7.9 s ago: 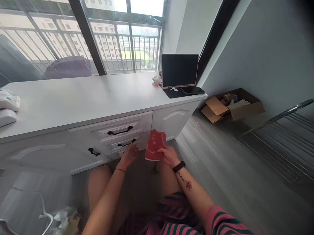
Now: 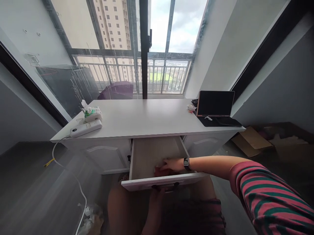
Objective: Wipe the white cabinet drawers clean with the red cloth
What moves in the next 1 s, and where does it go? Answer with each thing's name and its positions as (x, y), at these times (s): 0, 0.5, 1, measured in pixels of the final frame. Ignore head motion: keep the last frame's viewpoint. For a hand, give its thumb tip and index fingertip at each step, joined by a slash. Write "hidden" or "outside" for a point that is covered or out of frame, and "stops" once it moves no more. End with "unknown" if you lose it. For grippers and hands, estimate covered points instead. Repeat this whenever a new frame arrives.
red cloth: (163, 171) (168, 170) (173, 170)

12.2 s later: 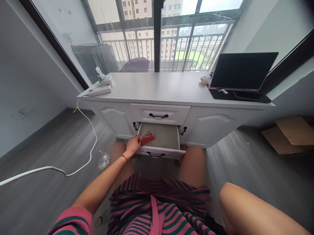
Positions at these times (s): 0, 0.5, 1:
red cloth: (147, 138) (149, 143) (167, 147)
left hand: (139, 142)/(141, 139) (151, 154)/(149, 142) (163, 156)/(164, 147)

